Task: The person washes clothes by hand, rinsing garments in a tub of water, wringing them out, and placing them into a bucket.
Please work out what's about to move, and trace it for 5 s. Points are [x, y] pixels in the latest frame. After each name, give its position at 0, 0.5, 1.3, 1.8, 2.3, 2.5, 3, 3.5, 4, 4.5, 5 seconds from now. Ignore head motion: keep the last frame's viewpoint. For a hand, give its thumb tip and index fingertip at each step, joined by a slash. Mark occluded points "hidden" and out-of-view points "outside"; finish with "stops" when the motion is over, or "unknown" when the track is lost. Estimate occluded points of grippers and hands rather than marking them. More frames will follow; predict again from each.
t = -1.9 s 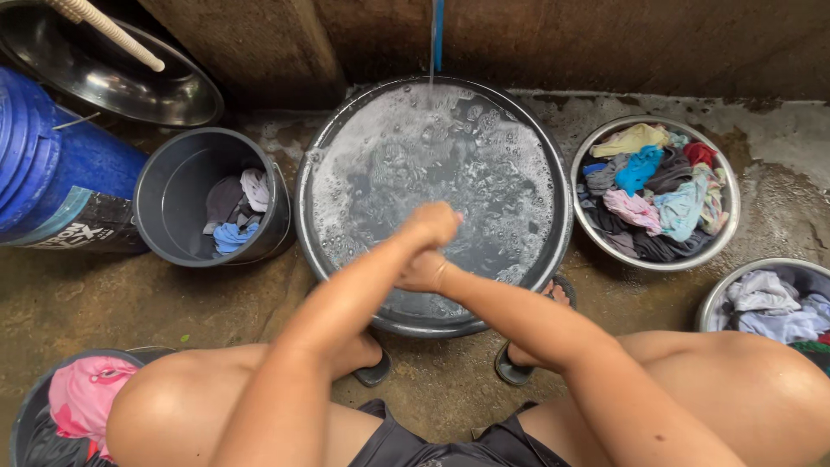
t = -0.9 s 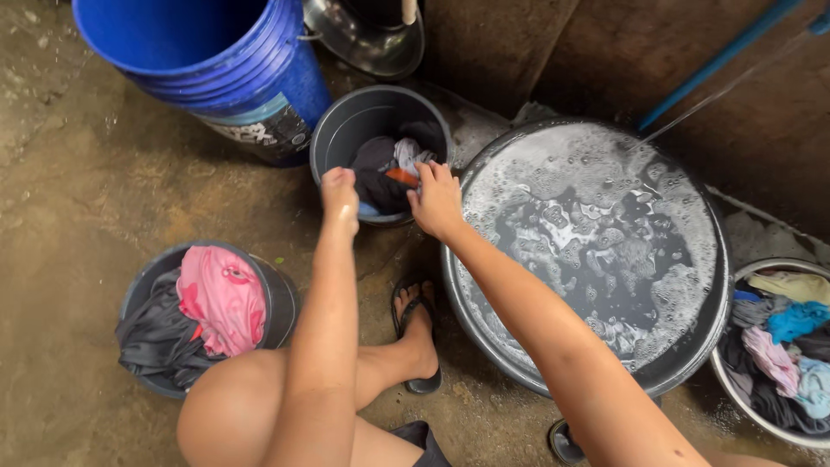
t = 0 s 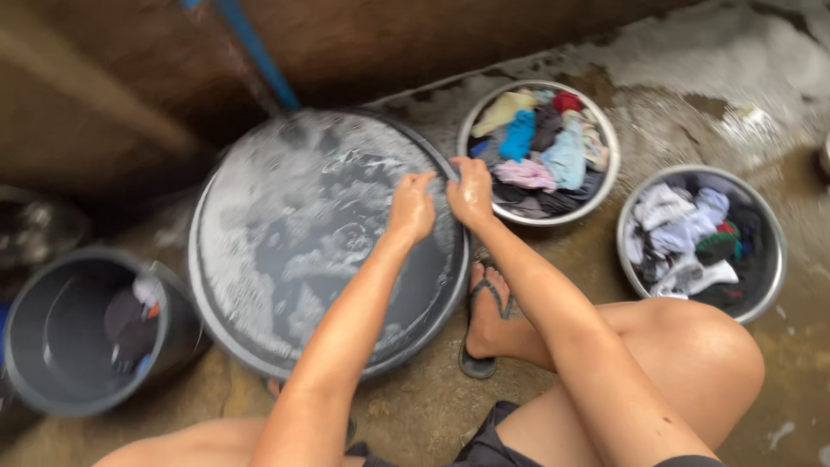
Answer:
blue-gray underwear: hidden [508, 202] [508, 202] [513, 189] [373, 211] [381, 241] [360, 258] [339, 275] [362, 301] [348, 285] [349, 301]
dark underwear with green waistband: hidden hidden [490, 191] [498, 192] [351, 214] [311, 270] [242, 283] stops
left hand: [428, 194]/[431, 170] [481, 210]/[482, 198] [484, 222]/[478, 206] [485, 201]/[482, 194] [329, 207]/[341, 199] [311, 259]/[295, 258] [356, 290]/[338, 268] [290, 259]/[287, 239] [314, 267]/[316, 263] [331, 253]/[343, 252] [292, 271]/[307, 272]
right hand: [453, 182]/[454, 161] [483, 209]/[486, 201] [538, 216]/[557, 200] [540, 185]/[542, 187] [380, 204]/[372, 196] [384, 191]/[382, 183] [372, 278]/[377, 250] [368, 231]/[379, 213] [361, 250]/[367, 232] [311, 261]/[315, 266] [350, 234]/[353, 229]

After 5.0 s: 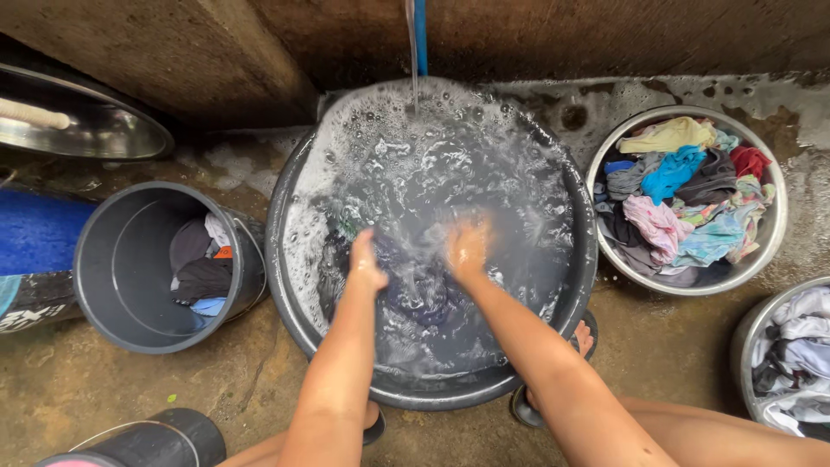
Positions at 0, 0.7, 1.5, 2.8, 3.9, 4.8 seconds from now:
blue-gray underwear: [415, 279] [424, 233] [423, 248] [439, 232] [433, 254] [463, 226]
left hand: [366, 226]/[379, 231] [399, 216]/[401, 227] [412, 226]/[424, 233] [397, 223]/[389, 219] [404, 225]/[405, 233] [458, 255]/[444, 210]
right hand: [451, 220]/[453, 215] [449, 201]/[448, 184] [398, 254]/[404, 248] [486, 198]/[483, 201] [468, 198]/[476, 204] [500, 200]/[494, 205]

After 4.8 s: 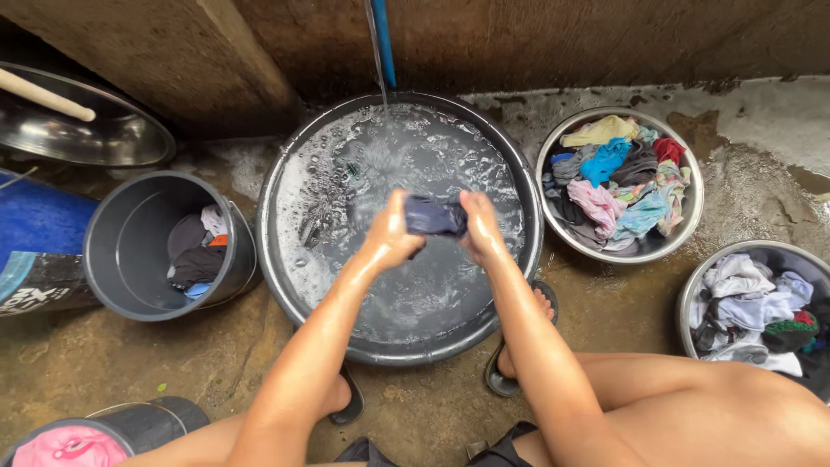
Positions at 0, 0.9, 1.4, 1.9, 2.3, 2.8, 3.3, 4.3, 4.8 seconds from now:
blue-gray underwear: [434, 217] [398, 246] [390, 280] [167, 199] [181, 232] stops
dark underwear with green waistband: [324, 208] [324, 208] [324, 208] [324, 208] [324, 208] [324, 208] [375, 223] [362, 230] [380, 236]
left hand: [428, 232]/[415, 195] [411, 218]/[406, 233] [408, 255]/[399, 273] [112, 273]/[127, 253] [263, 243]/[260, 239] [332, 239]/[323, 227] [369, 246]/[350, 233] [352, 256]/[349, 260] [390, 278]/[375, 251]
right hand: [462, 185]/[458, 193] [367, 309]/[368, 306] [358, 329]/[350, 327] [156, 222]/[174, 179] [290, 230]/[282, 205] [366, 248]/[373, 232] [410, 229]/[423, 208] [403, 234]/[403, 223] [395, 261]/[396, 251]

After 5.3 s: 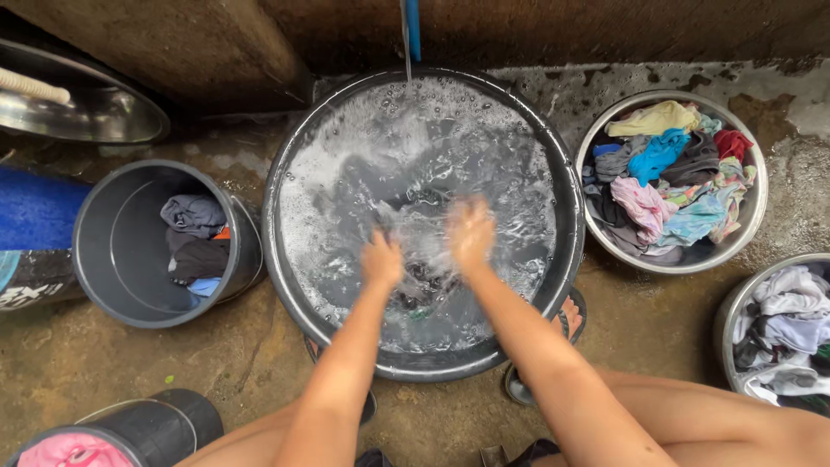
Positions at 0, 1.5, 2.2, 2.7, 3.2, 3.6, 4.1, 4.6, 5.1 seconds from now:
dark underwear with green waistband: [418, 272] [418, 273] [431, 256] [406, 253] [290, 245] [208, 239] [118, 233] [172, 208] [172, 208]
left hand: [396, 238]/[377, 232] [422, 295]/[403, 249] [474, 325]/[472, 308] [367, 228]/[407, 237] [447, 264]/[426, 266] [411, 244]/[400, 262] [64, 268]/[97, 251] [211, 216]/[218, 205] [529, 177]/[540, 157]
right hand: [463, 215]/[472, 199] [422, 257]/[436, 235] [468, 216]/[431, 232] [379, 290]/[413, 287] [380, 344]/[375, 335] [376, 347]/[366, 346] [139, 249]/[113, 210] [215, 232]/[189, 213] [536, 180]/[544, 150]

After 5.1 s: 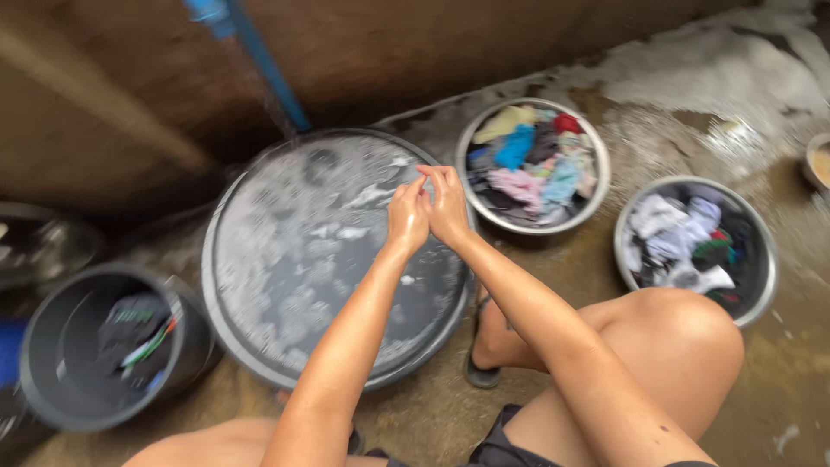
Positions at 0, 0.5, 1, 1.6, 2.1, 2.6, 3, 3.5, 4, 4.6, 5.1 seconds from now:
pink garment: [516, 187] [516, 187] [516, 187] [524, 183] [409, 194] [233, 255] stops
turquoise garment: [514, 145] [514, 145] [514, 145] [487, 136] [367, 156] [344, 181] stops
gray garment: [482, 163] [482, 163] [482, 163] [499, 159] [361, 182] [305, 207] stops
black underwear with gray waistband: hidden hidden hidden [539, 176] [539, 176] [503, 180] [526, 159] [368, 233] [341, 276] [332, 258] [347, 275]
left hand: [421, 194]/[424, 176] [474, 206]/[476, 191] [476, 209]/[478, 191] [456, 193]/[455, 176] [348, 200]/[349, 201] [480, 201]/[477, 194] [455, 211]/[449, 203] [306, 248]/[329, 239] [356, 311]/[339, 311] [323, 264]/[308, 258] [369, 273]/[373, 268]
right hand: [424, 193]/[419, 169] [488, 194]/[489, 172] [507, 194]/[490, 160] [530, 173]/[519, 154] [401, 190]/[386, 170] [496, 204]/[498, 196] [501, 173]/[512, 168] [383, 215]/[389, 192] [388, 271]/[369, 267] [376, 270]/[375, 260] [340, 300]/[352, 298]

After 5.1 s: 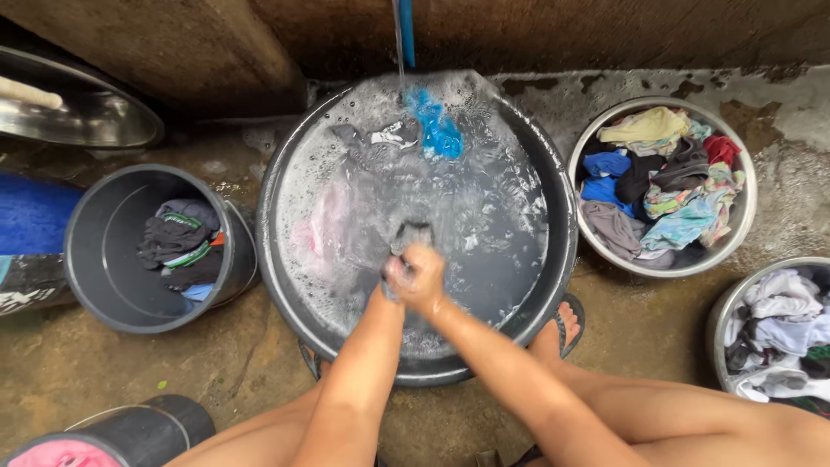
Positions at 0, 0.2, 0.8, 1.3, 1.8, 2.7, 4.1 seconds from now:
black underwear with gray waistband: [411, 243] [409, 247] [414, 252] [407, 281] [426, 231] [408, 261] [464, 299]
left hand: [422, 234]/[428, 230] [416, 226]/[425, 231] [397, 264]/[392, 252] [373, 261]/[375, 234] [405, 262]/[400, 236] [386, 225]/[394, 233] [480, 278]/[462, 280]
right hand: [393, 262]/[405, 265] [415, 228]/[417, 236] [453, 269]/[441, 240] [446, 269]/[436, 266] [431, 234]/[439, 206] [430, 200]/[437, 206] [477, 210]/[449, 217]

